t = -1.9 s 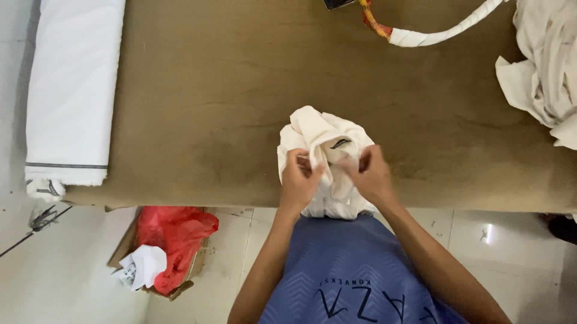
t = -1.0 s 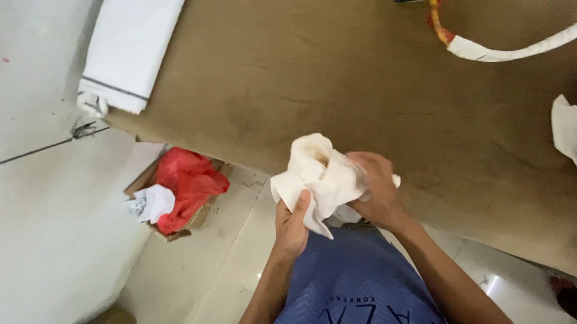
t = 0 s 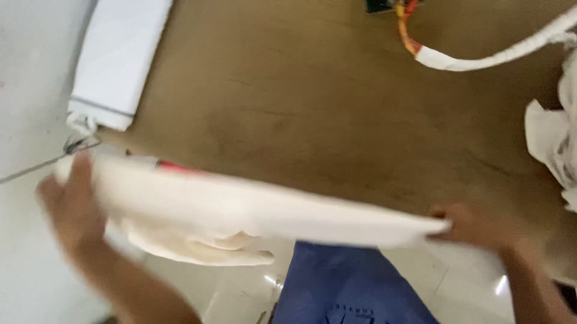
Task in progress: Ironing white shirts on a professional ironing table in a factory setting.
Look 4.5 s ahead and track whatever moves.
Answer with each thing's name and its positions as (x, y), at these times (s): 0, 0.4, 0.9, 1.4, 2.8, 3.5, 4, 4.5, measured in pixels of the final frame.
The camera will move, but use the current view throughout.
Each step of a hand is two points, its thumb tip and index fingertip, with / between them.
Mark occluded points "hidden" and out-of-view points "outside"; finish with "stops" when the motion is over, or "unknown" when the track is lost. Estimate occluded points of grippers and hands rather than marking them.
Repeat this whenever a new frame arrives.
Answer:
cream long-sleeved shirt: (207, 212) (250, 130) (257, 126) (259, 129) (258, 133) (264, 127) (259, 134) (260, 142)
black steam iron with hose: (382, 5) (382, 5) (382, 5) (382, 5) outside (483, 186) (406, 188) (405, 147)
left hand: (90, 161)/(87, 170) (228, 78)/(210, 84) (234, 63)/(214, 69) (237, 69)/(221, 74) (403, 156)/(407, 130) (402, 158)/(406, 132) (305, 177)/(322, 159) (250, 91)/(228, 78)
right hand: (424, 237)/(429, 230) (467, 168)/(483, 159) (486, 193)/(483, 177) (477, 177)/(484, 157) outside (492, 135)/(508, 155) (386, 172)/(401, 169) (379, 107)/(394, 122)

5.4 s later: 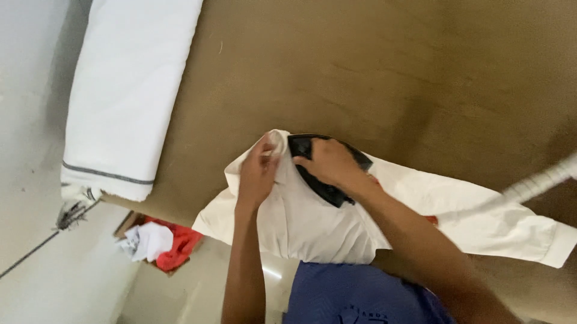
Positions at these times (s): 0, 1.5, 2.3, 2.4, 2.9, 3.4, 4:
cream long-sleeved shirt: (302, 216) (449, 225) outside (558, 308) (460, 242) (480, 245) (469, 254)
black steam iron with hose: (327, 167) (531, 90) (531, 90) (531, 90) (531, 90) (531, 90) (526, 161)
left hand: (274, 156)/(266, 135) (491, 240)/(484, 234) (278, 260)/(272, 238) (249, 230)/(242, 226) (395, 189)/(397, 165) (444, 173)/(425, 172) (444, 172)/(429, 170)
right hand: (297, 155)/(315, 147) (506, 182)/(497, 192) (541, 242)/(540, 237) (561, 228)/(558, 227) (502, 173)/(502, 177) (521, 167)/(537, 178) (563, 155)/(570, 163)

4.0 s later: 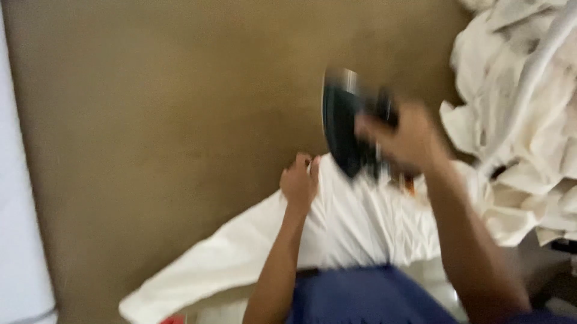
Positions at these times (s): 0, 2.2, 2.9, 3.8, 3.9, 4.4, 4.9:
cream long-sleeved shirt: (370, 221) (344, 212) (335, 219) (309, 202) (319, 200) (359, 212) (374, 199)
black steam iron with hose: (356, 126) (325, 72) (275, 242) (181, 256) (198, 238) (275, 246) (302, 85)
left hand: (319, 159)/(308, 161) (142, 268)/(127, 258) (127, 282)/(112, 264) (127, 286)/(112, 273) (138, 280)/(122, 264) (148, 264)/(132, 256) (168, 248)/(147, 238)
right hand: (353, 120)/(373, 118) (301, 45)/(323, 55) (255, 270)/(273, 249) (144, 273)/(172, 255) (162, 248)/(191, 237) (249, 262)/(270, 232) (281, 83)/(298, 65)

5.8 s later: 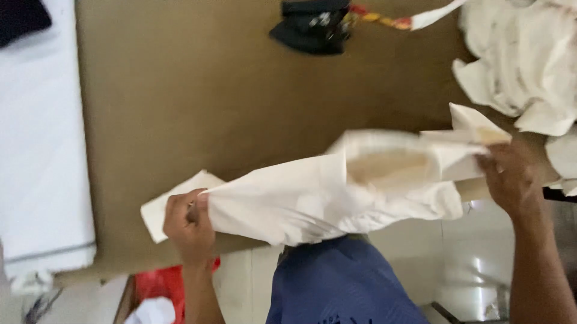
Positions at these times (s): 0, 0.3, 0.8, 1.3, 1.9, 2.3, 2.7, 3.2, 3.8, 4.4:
cream long-sleeved shirt: (334, 198) (335, 252) (291, 168) (291, 168) (291, 175) (293, 170) (297, 165) (288, 157) (289, 165) (281, 158)
black steam iron with hose: (314, 27) (314, 27) (314, 27) (314, 27) (314, 27) (314, 27) (314, 27) (314, 27) (295, 90) (250, 77)
left hand: (203, 196)/(204, 192) (134, 284)/(140, 282) (134, 167)/(110, 163) (142, 190)/(117, 191) (188, 245)/(183, 247) (193, 231)/(175, 223) (263, 108)/(258, 96) (254, 91)/(244, 76) (264, 101)/(243, 86) (237, 110)/(227, 100)

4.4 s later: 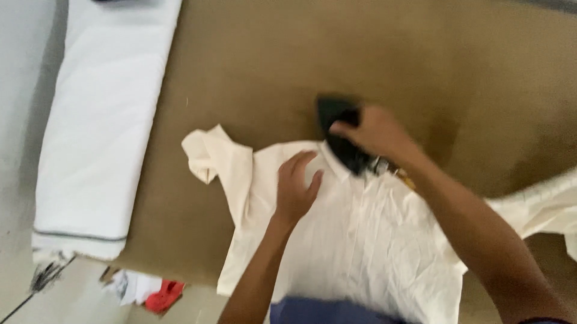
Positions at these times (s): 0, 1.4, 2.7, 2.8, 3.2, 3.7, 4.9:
cream long-sleeved shirt: (347, 238) (355, 243) (343, 243) (341, 237) (377, 260) (349, 233) (374, 165)
black steam iron with hose: (347, 135) (305, 204) (413, 319) outside (521, 319) outside outside
left hand: (323, 173)/(316, 155) (273, 145)/(262, 128) (442, 252)/(438, 228) (478, 255)/(473, 226) (437, 213)/(434, 196) (290, 133)/(280, 132) (467, 285)/(473, 255)
right hand: (333, 129)/(361, 135) (281, 192)/(306, 183) (391, 305)/(400, 290) (385, 320)/(394, 304) (506, 305)/(519, 290) (439, 154)/(440, 155) outside

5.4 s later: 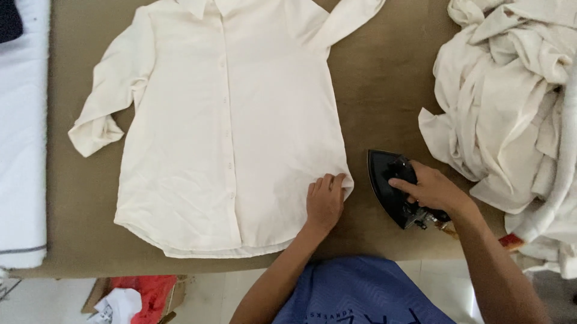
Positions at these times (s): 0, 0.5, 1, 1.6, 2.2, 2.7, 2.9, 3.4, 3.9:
cream long-sleeved shirt: (230, 131) (231, 132) (235, 133) (236, 134) (236, 134) (234, 138) (234, 138) (230, 144) (229, 145)
black steam iron with hose: (400, 189) (401, 182) (410, 189) (411, 190) (349, 147) (346, 159) (358, 178) (342, 210) (285, 238)
left hand: (339, 187)/(343, 174) (326, 194)/(333, 184) (323, 196)/(328, 197) (347, 199)/(351, 186) (360, 206)/(362, 197) (353, 226)/(355, 218) (298, 228)/(307, 228) (261, 235)/(256, 233) (236, 232)/(236, 250)
right hand: (391, 177)/(403, 182) (392, 163)/(400, 168) (392, 165)/(404, 171) (394, 165)/(404, 172) (331, 126)/(349, 118) (329, 138)/(341, 134) (340, 161)/(357, 163) (333, 228)/(341, 211) (271, 256)/(277, 230)

